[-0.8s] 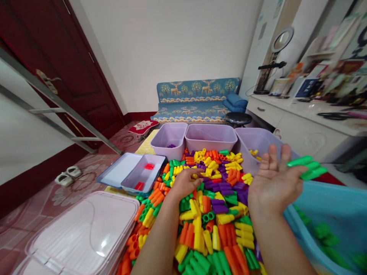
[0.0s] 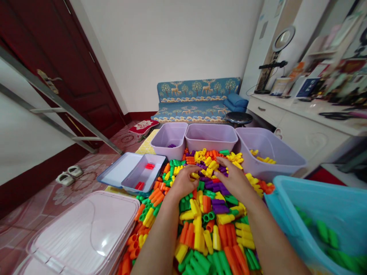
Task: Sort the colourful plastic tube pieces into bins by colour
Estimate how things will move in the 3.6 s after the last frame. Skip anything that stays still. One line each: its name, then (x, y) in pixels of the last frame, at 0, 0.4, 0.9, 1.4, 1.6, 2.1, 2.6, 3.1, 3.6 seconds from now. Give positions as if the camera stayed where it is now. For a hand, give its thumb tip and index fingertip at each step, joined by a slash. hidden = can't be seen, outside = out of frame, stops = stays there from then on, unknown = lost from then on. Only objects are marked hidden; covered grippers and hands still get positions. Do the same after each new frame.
left hand: (195, 181)/(203, 170) (191, 176)/(199, 166) (200, 176)/(202, 171) (205, 187)/(205, 172) (205, 186)/(205, 171) (201, 184)/(203, 180) (193, 170)/(188, 167) (200, 181)/(202, 170) (203, 186)/(206, 169)
right hand: (217, 171)/(216, 158) (214, 183)/(203, 167) (222, 184)/(215, 176) (209, 179)/(207, 174) (212, 175)/(210, 171) (211, 179)/(206, 169) (219, 186)/(219, 179) (212, 187)/(211, 172) (214, 184)/(210, 172)

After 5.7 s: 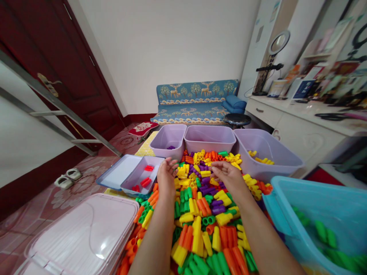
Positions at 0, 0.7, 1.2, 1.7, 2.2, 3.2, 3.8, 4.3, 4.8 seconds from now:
wide orange plastic tube piece: hidden hidden hidden hidden hidden hidden (232, 178) (229, 176) (218, 176)
left hand: (168, 162)/(173, 160) (195, 180)/(194, 171) (200, 183)/(204, 172) (200, 182)/(197, 176) (191, 174)/(191, 162) (196, 177)/(198, 169) stops
right hand: (212, 168)/(212, 166) (201, 196)/(197, 182) (211, 180)/(207, 177) (215, 169)/(213, 160) (213, 177)/(212, 163) (217, 166)/(217, 161) (261, 157)/(258, 153) (223, 169)/(224, 163) (216, 180)/(210, 170)

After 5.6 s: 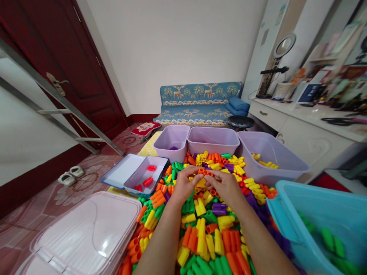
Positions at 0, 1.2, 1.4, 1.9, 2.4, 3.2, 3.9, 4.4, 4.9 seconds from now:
wide orange plastic tube piece: (205, 173) (205, 171) (206, 170) (206, 170) (207, 170) (216, 195) (220, 197) hidden hidden
left hand: (204, 176)/(205, 171) (203, 174)/(204, 176) (203, 173)/(203, 180) (203, 173)/(203, 182) (203, 173)/(203, 183) (198, 171)/(200, 170) (203, 178)/(200, 174) (202, 185)/(205, 173) (201, 183)/(209, 177)
right hand: (206, 176)/(202, 172) (206, 176)/(204, 174) (206, 174)/(205, 177) (207, 174)/(206, 178) (209, 172)/(208, 165) (216, 190)/(213, 190) (222, 189)/(222, 180) (214, 190)/(214, 170) (214, 188)/(211, 181)

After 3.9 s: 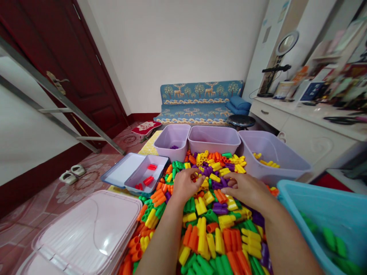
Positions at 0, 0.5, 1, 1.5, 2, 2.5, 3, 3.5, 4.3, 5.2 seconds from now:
purple plastic tube piece: hidden hidden (216, 183) (210, 174) (192, 160) (178, 147) (175, 148) stops
yellow plastic tube piece: hidden hidden hidden hidden hidden (204, 182) (204, 182) (198, 178) (188, 168) (194, 171)
left hand: (204, 177)/(201, 173) (202, 184)/(206, 173) (201, 182)/(210, 176) (209, 180)/(209, 170) (195, 164)/(193, 160) (179, 150)/(175, 146) (194, 164)/(194, 158) (202, 183)/(205, 175) (198, 168)/(196, 165) (202, 173)/(202, 167)
right hand: (223, 189)/(223, 180) (215, 189)/(215, 169) (215, 187)/(211, 180) (211, 173)/(212, 170) (209, 173)/(209, 169) (207, 176)/(206, 174) (210, 178)/(209, 174) (209, 184)/(203, 175) (218, 180)/(217, 180) (204, 180)/(202, 172)

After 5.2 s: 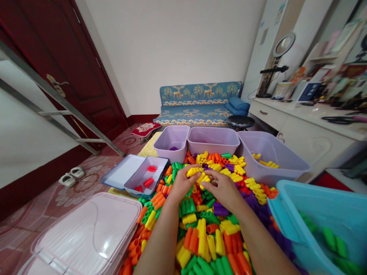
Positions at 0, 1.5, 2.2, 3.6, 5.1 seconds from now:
yellow plastic tube piece: (203, 180) (258, 143) (264, 161) stops
yellow plastic tube piece: (194, 172) (194, 166) (203, 176) (204, 177) hidden
left hand: (202, 174)/(202, 168) (197, 170)/(195, 165) (203, 175)/(201, 178) (203, 175)/(205, 175) (204, 189)/(205, 168)
right hand: (204, 181)/(202, 173) (252, 157)/(252, 155) (205, 181)/(205, 178) (209, 178)/(209, 178) (214, 189)/(206, 171)

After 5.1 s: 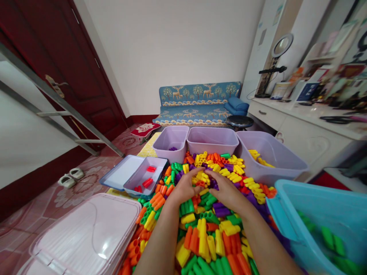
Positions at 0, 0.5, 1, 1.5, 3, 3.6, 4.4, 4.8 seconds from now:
small orange plastic tube piece: hidden (203, 176) (202, 175) (197, 168) hidden hidden hidden hidden
yellow plastic tube piece: hidden hidden hidden hidden (205, 176) (213, 176) hidden hidden
left hand: (203, 189)/(204, 168) (204, 177)/(201, 163) (193, 165)/(196, 162) (191, 165)/(196, 162) (205, 181)/(207, 175) (200, 173)/(200, 181) (189, 172)/(187, 173) (205, 182)/(204, 172)
right hand: (213, 189)/(205, 171) (207, 182)/(204, 168) (203, 184)/(202, 170) (202, 181)/(197, 176) (205, 180)/(205, 175) (216, 181)/(216, 180) (217, 181)/(219, 176) (209, 190)/(205, 174)

